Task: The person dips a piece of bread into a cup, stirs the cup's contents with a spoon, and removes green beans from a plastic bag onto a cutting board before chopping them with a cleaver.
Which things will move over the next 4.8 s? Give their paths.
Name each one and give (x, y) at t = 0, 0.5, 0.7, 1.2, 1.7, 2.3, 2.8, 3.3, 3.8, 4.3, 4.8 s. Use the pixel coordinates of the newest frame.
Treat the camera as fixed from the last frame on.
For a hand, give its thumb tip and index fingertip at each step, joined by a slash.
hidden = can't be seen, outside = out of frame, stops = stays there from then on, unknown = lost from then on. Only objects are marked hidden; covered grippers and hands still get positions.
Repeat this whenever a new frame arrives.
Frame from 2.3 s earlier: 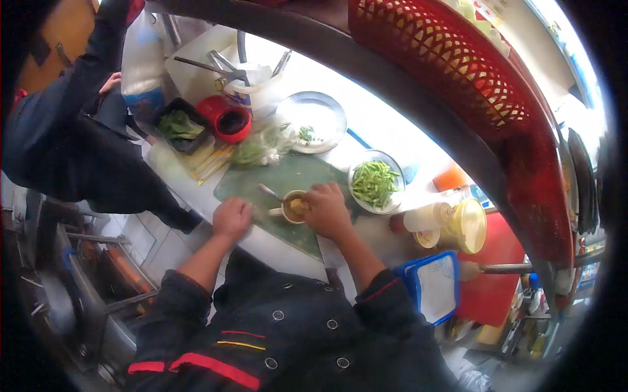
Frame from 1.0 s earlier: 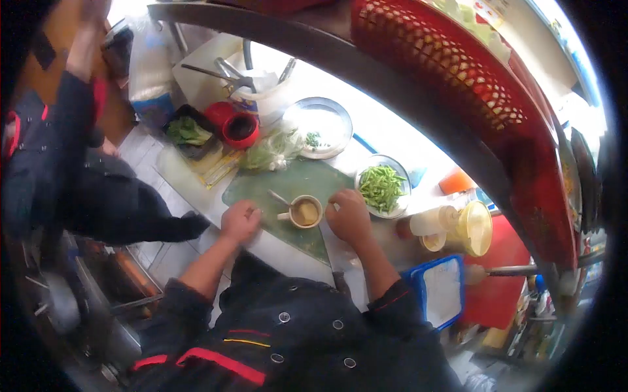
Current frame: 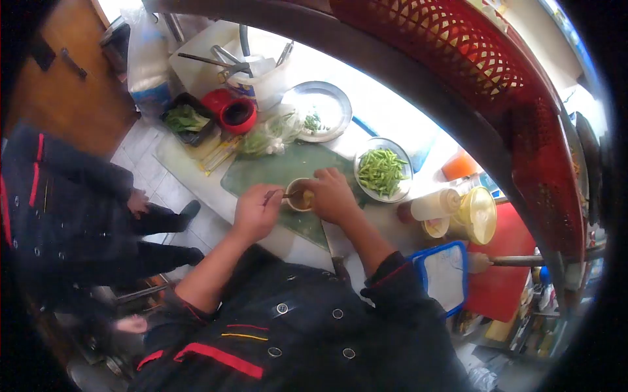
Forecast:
piece of bread: (308, 196) (306, 198) (308, 197) (315, 191) (335, 221) hidden hidden hidden hidden hidden hidden
metal spoon: (286, 195) (285, 193) (286, 192) (276, 188) stops
left hand: (279, 191)/(280, 189) (279, 187)/(278, 185) (279, 183)/(279, 182) (237, 189)/(236, 190) stops
right hand: (312, 193)/(306, 185) (323, 198)/(317, 193) (323, 202)/(320, 196) (326, 195)/(328, 185) (355, 211)/(340, 186) (377, 281)/(349, 265) (374, 256)/(355, 243) (372, 257)/(359, 246) (414, 282)/(393, 275) (364, 207)/(364, 196) (383, 252)/(383, 245)

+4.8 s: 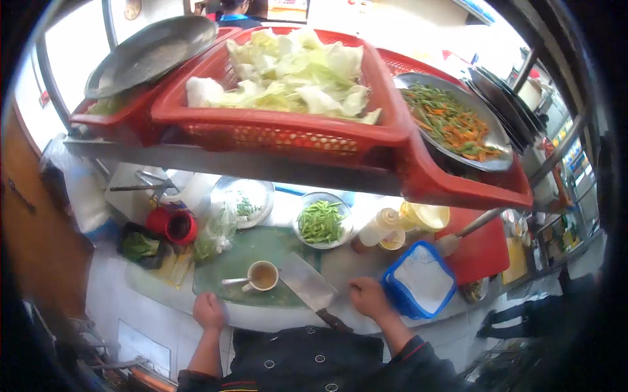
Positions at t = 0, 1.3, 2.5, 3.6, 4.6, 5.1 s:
white cup: (262, 275) (262, 275) (263, 276) (244, 290) (300, 355) (312, 364)
metal spoon: (237, 280) (237, 280) (237, 280) (186, 278) hidden hidden
left hand: (212, 293)/(210, 294) (213, 294)/(210, 294) (245, 278)/(245, 286) (211, 284)/(216, 290) outside outside
right hand: (353, 288)/(351, 282) (356, 298)/(352, 293) outside (366, 297)/(361, 287) (361, 301)/(354, 293) (362, 300)/(354, 292)

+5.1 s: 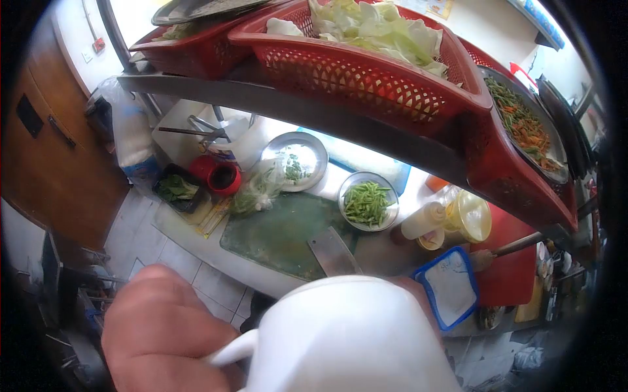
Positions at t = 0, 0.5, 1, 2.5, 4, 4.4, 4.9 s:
white cup: (348, 338) (352, 340) (307, 312) (301, 282) (361, 324) (364, 334) (365, 340)
metal spoon: hidden hidden (191, 278) (224, 258) hidden hidden hidden
left hand: outside/(230, 367) outside/(221, 376) (233, 309)/(224, 295) (251, 270)/(245, 271) outside/(264, 353) outside/(266, 379) outside/(267, 384)
right hand: (390, 291)/(385, 280) (388, 292)/(384, 282) (385, 292)/(383, 281) (417, 270)/(388, 261) (387, 281)/(388, 285) stops

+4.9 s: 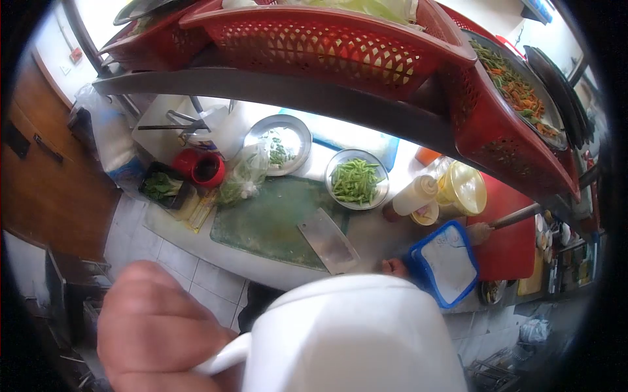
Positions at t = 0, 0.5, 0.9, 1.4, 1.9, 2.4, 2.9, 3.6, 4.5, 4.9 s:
white cup: (348, 336) (355, 321) (356, 274) (378, 240) (375, 233) stops
metal spoon: hidden hidden (321, 231) (378, 218) (371, 212) stops
left hand: outside/(239, 387) (241, 365)/(210, 315) (332, 255)/(321, 260) (372, 234)/(357, 241) (368, 228)/(354, 237) (348, 226)/(339, 224) (259, 184)/(258, 182) (250, 170)/(243, 169) (243, 164)/(234, 160) (229, 134)/(224, 135)
right hand: (383, 260)/(384, 264) (381, 262)/(382, 268) (384, 259)/(386, 265) (381, 263)/(385, 265) (377, 265)/(381, 267) (378, 267)/(380, 268) (339, 285)/(351, 273) stops

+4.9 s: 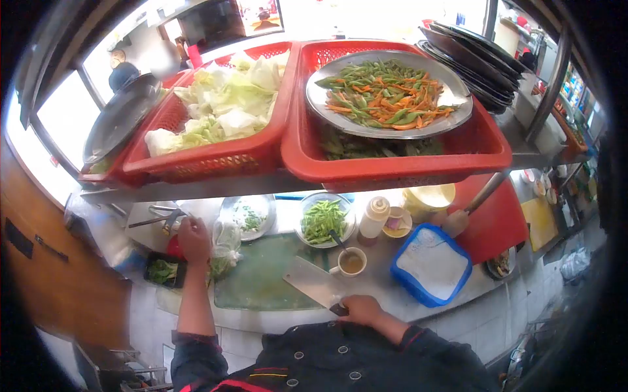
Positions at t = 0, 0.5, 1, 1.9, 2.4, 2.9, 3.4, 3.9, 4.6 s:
cleaver: (315, 282) (315, 281) (295, 271) (287, 275) (287, 268) (291, 280) (282, 288) (276, 281) (281, 289)
few green beans: (188, 218) (261, 275) (277, 282) (279, 279) (280, 280) (282, 279) (279, 279) (280, 287) (277, 286)
left hand: (199, 218)/(195, 219) (265, 276)/(261, 271) (279, 280)/(276, 272) (278, 281)/(278, 278) (278, 281)/(278, 276) (276, 279)/(274, 279) (273, 279)/(273, 279) (272, 286)/(275, 282) (271, 286)/(273, 283)
right hand: (340, 317)/(347, 306) (344, 313)/(347, 301) (325, 298)/(324, 282) (319, 295)/(319, 290) (306, 287)/(310, 282) (317, 312)/(326, 306) (307, 320)/(316, 314) (299, 310)/(308, 302) (309, 318)/(318, 314)

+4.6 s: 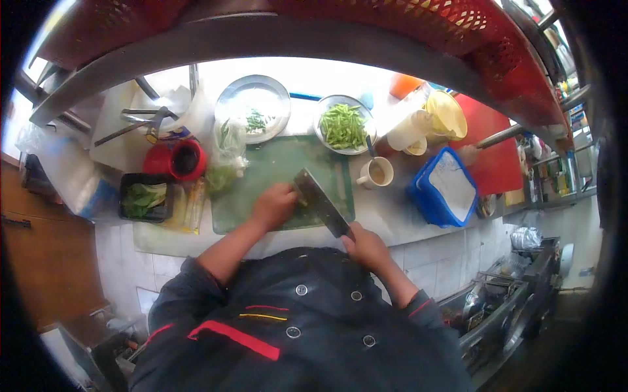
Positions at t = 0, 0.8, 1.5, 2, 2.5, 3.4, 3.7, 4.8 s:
cleaver: (321, 203) (312, 202) (309, 197) (342, 186) (353, 210) (340, 198) stops
few green beans: (299, 200) (297, 200) (296, 199) (303, 201) (303, 203) (301, 207) (298, 185) hidden
left hand: (291, 200)/(292, 196) (287, 202)/(294, 195) (289, 201)/(293, 194) (305, 174)/(304, 170) (312, 189)/(310, 188) (293, 210)/(295, 205) (299, 185)/(298, 181) (255, 182)/(253, 175)
right hand: (346, 236)/(352, 230) (334, 235)/(340, 227) (331, 228)/(337, 222) (357, 224)/(365, 217) (362, 251)/(368, 246) (348, 235)/(351, 231) (347, 235)/(349, 230) (349, 228)/(352, 228)

